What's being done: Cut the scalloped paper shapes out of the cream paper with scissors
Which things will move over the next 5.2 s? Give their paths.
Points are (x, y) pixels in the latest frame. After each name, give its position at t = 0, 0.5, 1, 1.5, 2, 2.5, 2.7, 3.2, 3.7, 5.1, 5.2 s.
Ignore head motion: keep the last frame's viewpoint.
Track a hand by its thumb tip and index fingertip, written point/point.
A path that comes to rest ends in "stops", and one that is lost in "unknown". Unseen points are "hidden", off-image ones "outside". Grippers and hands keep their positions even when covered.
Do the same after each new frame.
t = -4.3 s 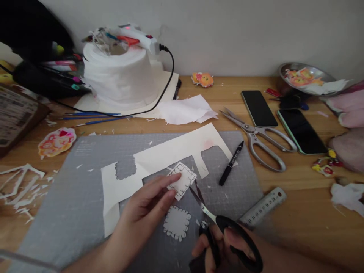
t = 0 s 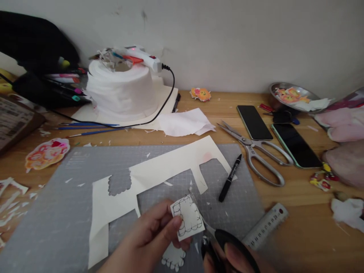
small paper square with drawn scalloped border: (187, 217) (187, 222) (195, 224) (193, 227) (191, 254) (187, 260) (184, 253) (188, 254) (189, 257) (192, 246) (190, 243)
black-handled scissors: (212, 234) (212, 242) (213, 252) (212, 240) (219, 232) (222, 265) (220, 272) (217, 262) (217, 243) (220, 255) (220, 256)
left hand: (189, 216)/(188, 231) (183, 211)/(182, 241) (194, 235)/(194, 262) (189, 233)/(188, 260) (191, 254)/outside (183, 252)/outside (177, 243)/(181, 260) (184, 247)/(189, 267) (191, 256)/outside (183, 235)/(186, 259) (183, 234)/(185, 259)
right hand: (226, 241)/outside (224, 243)/outside (223, 249)/outside (222, 244)/outside (209, 256)/(211, 260) outside outside outside (213, 265)/outside (241, 263)/outside (241, 262)/outside

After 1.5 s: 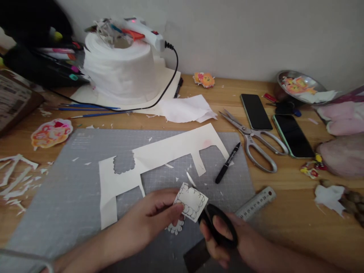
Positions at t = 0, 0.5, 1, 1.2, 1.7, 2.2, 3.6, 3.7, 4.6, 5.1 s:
small paper square with drawn scalloped border: (191, 202) (189, 221) (185, 225) (183, 220) (187, 222) (187, 223) (190, 215) (189, 213) (193, 211) (196, 232)
black-handled scissors: (207, 212) (214, 206) (215, 230) (213, 234) (211, 227) (212, 214) (214, 223) (214, 223) (212, 219) (215, 216)
left hand: (188, 205)/(187, 226) (189, 221)/(194, 241) (182, 219)/(181, 239) (177, 213)/(180, 226) (183, 215)/(187, 231) (189, 222)/(188, 240) (183, 207)/(185, 225) (183, 206)/(184, 225) (185, 207)/(187, 225) (193, 227)/(183, 248)
right hand: (216, 214)/(205, 238) (204, 223)/(205, 227) (234, 241)/(217, 264) (232, 249)/(215, 269) (223, 238)/(212, 261) (208, 229)/(206, 237) (231, 227)/(217, 256) (231, 227)/(217, 255) (217, 220)/(210, 244) (201, 243)/(209, 235)

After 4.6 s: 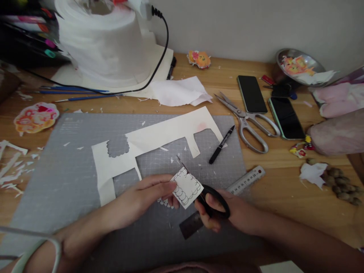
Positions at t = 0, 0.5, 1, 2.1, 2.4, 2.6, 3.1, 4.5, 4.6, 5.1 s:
small paper square with drawn scalloped border: (187, 187) (190, 204) (192, 200) (179, 173) (180, 175) (179, 173) (176, 173) (172, 178) stops
black-handled scissors: (204, 193) (207, 190) (208, 193) (207, 189) (207, 189) (206, 187) (209, 186) (205, 194) stops
left hand: (179, 183)/(182, 199) (187, 199)/(178, 218) (194, 216)/(203, 221) (179, 172)/(176, 193) (180, 175)/(176, 195) (178, 174)/(176, 194) (175, 172)/(175, 190) (169, 175)/(168, 189) stops
right hand: (208, 192)/(202, 214) (193, 212)/(201, 206) (193, 214)/(199, 213) (218, 189)/(204, 215) (217, 189)/(203, 215) (215, 189)/(203, 213) (219, 182)/(214, 211) (217, 193)/(214, 219) (217, 194)/(214, 219) (217, 189)/(213, 218)

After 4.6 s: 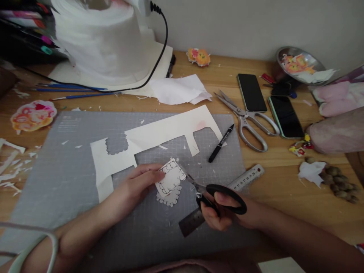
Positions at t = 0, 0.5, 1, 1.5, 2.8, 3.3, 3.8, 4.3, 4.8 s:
small paper square with drawn scalloped border: (171, 176) (171, 175) (177, 172) (177, 171) hidden hidden (173, 179) stops
black-handled scissors: (205, 193) (205, 190) (205, 185) (203, 185) (205, 194) stops
left hand: (168, 174)/(167, 187) (170, 174)/(170, 186) (175, 172)/(172, 190) (175, 172)/(176, 186) unknown
right hand: (216, 192)/(213, 217) (216, 187)/(212, 215) (214, 182)/(209, 208) (213, 183)/(200, 210) (218, 191)/(212, 224) (217, 190)/(213, 222) (214, 190)/(214, 221) (211, 188)/(211, 218) (214, 188)/(211, 218)

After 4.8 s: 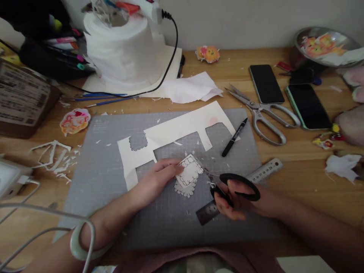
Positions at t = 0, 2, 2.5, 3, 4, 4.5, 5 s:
small paper square with drawn scalloped border: (189, 171) (187, 166) (184, 165) (188, 166) (181, 164) (183, 167) (182, 167)
black-handled scissors: (218, 184) hidden hidden (266, 128) (212, 175) stops
left hand: (186, 167)/(186, 179) (183, 165)/(185, 174) (183, 166)/(186, 173) (188, 162)/(174, 170) (182, 159)/(191, 170) stops

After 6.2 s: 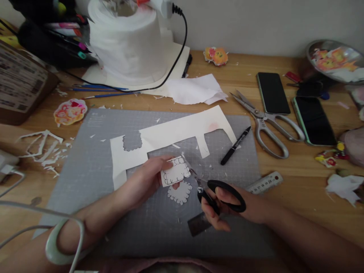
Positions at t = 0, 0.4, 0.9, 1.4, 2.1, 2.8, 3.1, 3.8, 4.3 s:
small paper square with drawn scalloped border: (175, 171) (174, 172) (179, 171) (180, 170) (178, 171) (176, 173) (174, 173) (187, 173) (188, 173)
left hand: (177, 164)/(183, 175) (176, 164)/(180, 176) (178, 167)/(183, 176) (180, 165)/(183, 178) (183, 162)/(180, 178) (183, 162)/(179, 178) (183, 160)/(180, 175) (189, 168)/(185, 184) (190, 170)/(187, 187)
right hand: (217, 186)/(211, 218) (216, 186)/(214, 218) (216, 180)/(212, 210) (215, 179)/(211, 210) (218, 181)/(215, 211) (219, 184)/(216, 212) (218, 183)/(216, 211) (217, 177)/(214, 207) (215, 181)/(209, 210)

